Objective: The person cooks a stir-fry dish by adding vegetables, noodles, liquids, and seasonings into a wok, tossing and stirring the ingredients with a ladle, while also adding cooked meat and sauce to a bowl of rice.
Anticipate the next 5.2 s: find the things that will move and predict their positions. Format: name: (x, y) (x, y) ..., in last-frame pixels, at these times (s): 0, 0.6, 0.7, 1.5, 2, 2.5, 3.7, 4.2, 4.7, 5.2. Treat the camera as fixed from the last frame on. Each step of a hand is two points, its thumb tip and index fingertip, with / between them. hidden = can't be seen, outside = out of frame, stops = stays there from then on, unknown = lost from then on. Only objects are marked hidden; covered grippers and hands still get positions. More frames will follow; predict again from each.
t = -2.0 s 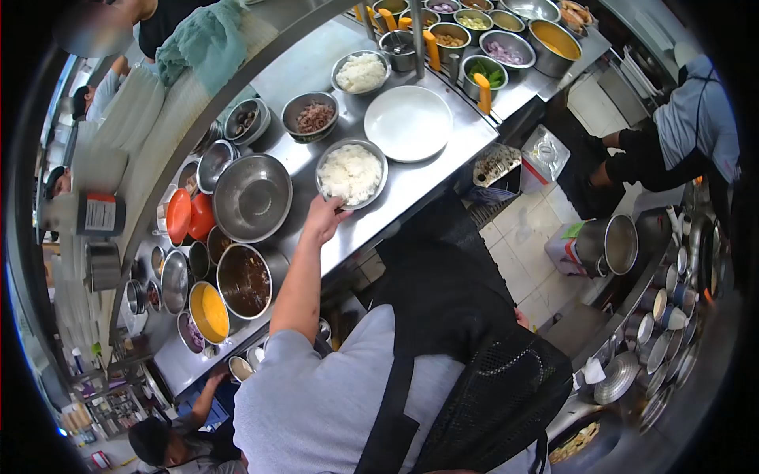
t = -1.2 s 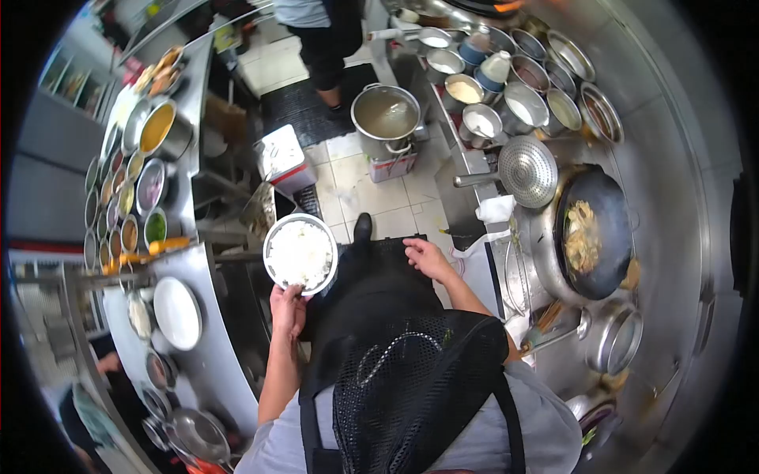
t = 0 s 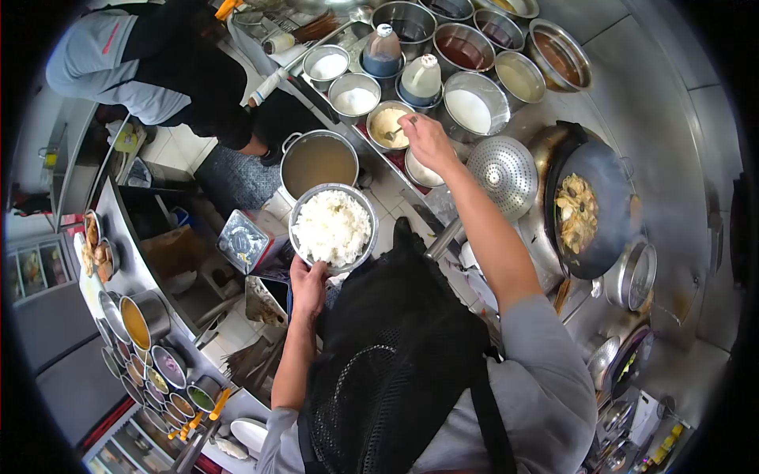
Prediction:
metal bowl of rice: (333, 228) (342, 200) (344, 192) (352, 190) (335, 191) (342, 163) (321, 133) (302, 133) (329, 176) (295, 170)
small seasoning spoon: (401, 128) (436, 122) (445, 122) (401, 124) (432, 125) (429, 121) (376, 85) (380, 85) (340, 62) (345, 66)
left hand: (325, 262)/(320, 242) (336, 238)/(330, 219) (337, 229)/(331, 210) (342, 222)/(341, 205) (327, 225)/(322, 207) (335, 196)/(330, 181) (314, 164)/(309, 150) (299, 161)/(293, 148) (320, 209)/(316, 191) (292, 202)/(287, 187)
right hand: (405, 121)/(403, 122) (456, 115)/(444, 117) (462, 116)/(451, 118) (407, 118)/(404, 119) (451, 118)/(440, 121) (465, 115)/(452, 115) (386, 83)/(380, 85) (405, 77)/(393, 80) (344, 53)/(342, 58) (353, 60)/(350, 63)

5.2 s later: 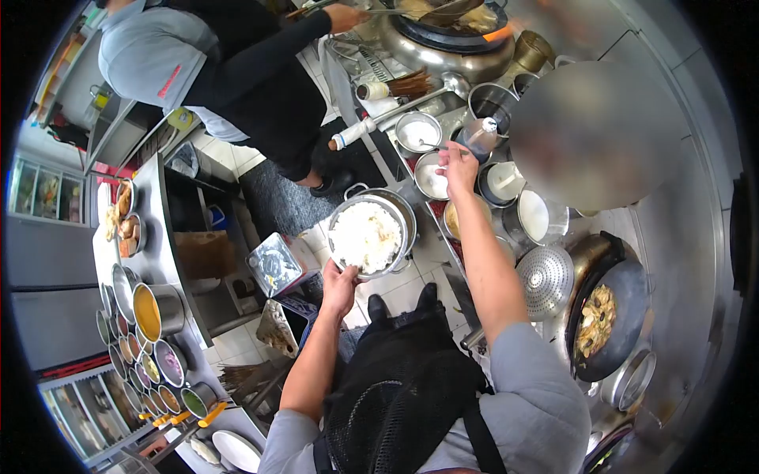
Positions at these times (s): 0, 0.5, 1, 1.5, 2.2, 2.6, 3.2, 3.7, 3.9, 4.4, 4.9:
metal bowl of rice: (366, 237) (366, 196) (382, 187) (362, 214) (368, 192) (375, 179) (353, 313) (338, 384) (340, 389) (326, 386) (307, 391)
small seasoning spoon: (439, 146) (461, 177) (441, 147) (453, 149) (468, 166) (456, 156) hidden hidden hidden hidden hidden
sauce squeeze bottle: (504, 181) (504, 181) (504, 181) (504, 181) (504, 181) (504, 181) (504, 183) (503, 184) (503, 184) (539, 276) (379, 420)
left hand: (356, 268)/(354, 250) (358, 225)/(356, 210) (370, 215)/(369, 199) (353, 242)/(352, 226) (360, 219)/(357, 204) (367, 205)/(362, 190) (339, 337)/(338, 318) (337, 409)/(332, 394) (340, 414)/(334, 399) (330, 410)/(319, 393) (311, 408)/(305, 403)
right hand: (449, 143)/(443, 142) (476, 157)/(469, 154) (449, 139)/(447, 141) (461, 146)/(454, 144) (478, 154)/(470, 152) (481, 158)/(471, 155) (472, 242)/(507, 231) (481, 184)/(520, 179) (488, 191)/(524, 188) (503, 292)/(556, 278) (361, 433)/(353, 393)

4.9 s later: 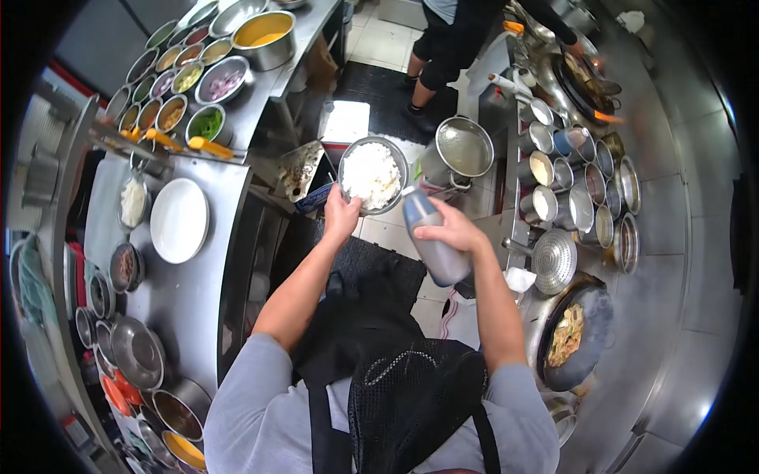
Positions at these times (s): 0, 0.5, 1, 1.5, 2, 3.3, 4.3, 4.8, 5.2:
metal bowl of rice: (372, 175) (312, 215) (348, 193) (264, 248) (183, 319) hidden hidden hidden hidden
sauce squeeze bottle: (434, 237) (367, 268) (447, 228) (595, 152) (582, 165) (579, 174) stops
long metal ladle: hidden hidden hidden hidden hidden (528, 427) (578, 396) (578, 383) (578, 352)
white folded cloth: (519, 280) (519, 280) (519, 280) (519, 280) (519, 280) (521, 284) (554, 341) stops
left hand: (355, 198)/(351, 190) (303, 237)/(300, 231) (333, 223)/(334, 206) (279, 278)/(266, 267) (195, 326)/(191, 320) (515, 294)/(528, 273) (566, 333)/(558, 341) (563, 344)/(558, 342) (559, 344)/(555, 342)
right hand: (420, 230)/(432, 195) (346, 274)/(345, 234) (441, 235)/(457, 190) (581, 143)/(590, 143) (570, 168)/(577, 161) (483, 442)/(496, 443) (555, 450)/(566, 438) (550, 402)/(555, 402) (548, 387)/(562, 382)

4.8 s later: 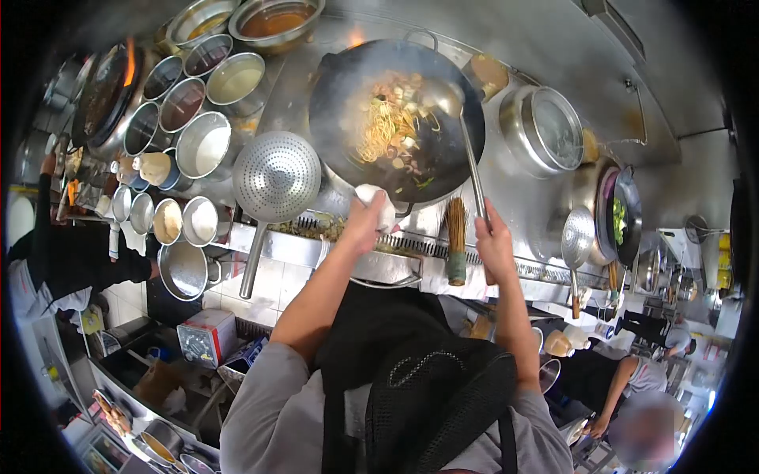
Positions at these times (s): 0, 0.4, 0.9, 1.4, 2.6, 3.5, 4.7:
black wok with noodles: (397, 122) (397, 121) (400, 135) (398, 169) (397, 125) (404, 155) (399, 182)
long metal ladle: (467, 148) (408, 149) (480, 195) (462, 225) (433, 178) (457, 207) (470, 250)
white folded cloth: (376, 205) (375, 203) (393, 224) (392, 289) (381, 211) (385, 247) (397, 276)
left hand: (384, 193)/(382, 193) (385, 191)/(384, 190) (407, 213)/(405, 208) (401, 280)/(398, 270) (394, 208)/(388, 200) (395, 251)/(395, 247) (410, 264)/(408, 255)
right hand: (479, 220)/(487, 199) (454, 214)/(453, 187) (521, 277)/(524, 253) (506, 283)/(504, 259) (481, 252)/(477, 223) (500, 276)/(492, 249) (543, 302)/(531, 278)

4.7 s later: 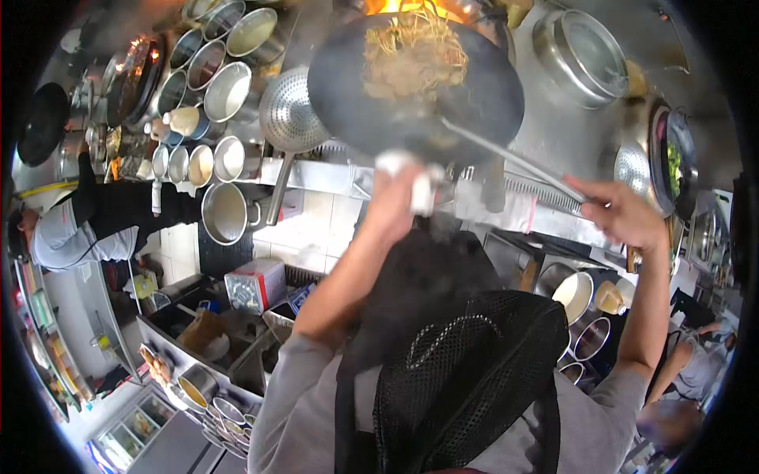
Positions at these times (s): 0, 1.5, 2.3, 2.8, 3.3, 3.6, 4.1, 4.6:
black wok with noodles: (415, 92) (409, 37) (403, 38) (404, 38) (408, 47) (414, 80) (430, 85) (429, 74)
long metal ladle: (486, 145) (432, 77) (489, 58) (455, 32) (514, 83) (498, 153) (499, 136) (486, 100)
white folded cloth: (407, 179) (403, 121) (400, 120) (399, 119) (409, 129) (409, 174) (411, 155) (413, 173)
left hand: (420, 164)/(420, 158) (412, 112)/(406, 110) (408, 108)/(409, 111) (408, 105)/(408, 111) (420, 117)/(418, 115) (423, 152)/(424, 145) (419, 135)/(419, 135) (426, 160)/(424, 155)
right hand: (582, 212)/(565, 183) (503, 134)/(487, 108) (495, 126)/(506, 109) (470, 87)/(479, 73) (550, 160)/(552, 135) (585, 221)/(578, 192) (579, 204)/(571, 180) (546, 161)/(540, 132)

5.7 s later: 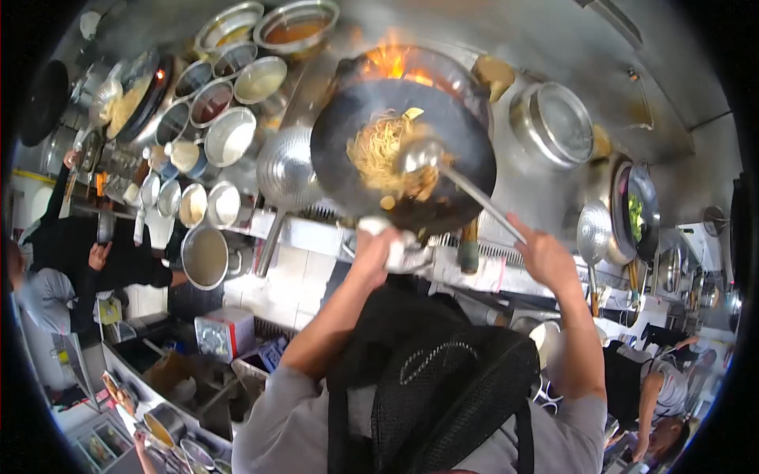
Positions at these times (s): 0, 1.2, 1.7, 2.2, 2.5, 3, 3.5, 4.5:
black wok with noodles: (403, 156) (418, 151) (421, 178) (422, 163) (425, 170) (418, 136) (411, 116) (407, 114)
long metal ladle: (465, 186) (456, 193) (488, 242) (474, 214) (483, 226) (476, 183) (480, 146) (473, 151)
white folded cloth: (382, 238) (400, 227) (403, 253) (403, 226) (403, 241) (398, 202) (391, 190) (394, 190)
left hand: (398, 223)/(395, 213) (411, 221)/(409, 220) (414, 241)/(415, 236) (411, 213)/(411, 215) (417, 232)/(417, 229) (409, 194)/(404, 190) (401, 184)/(393, 179) (405, 185)/(393, 183)
right hand: (520, 246)/(513, 212) (506, 252)/(497, 223) (555, 305)/(546, 278) (528, 269)/(519, 241) (550, 278)/(538, 252) (515, 275)/(519, 245) (483, 206)/(489, 188) (514, 213)/(514, 189)

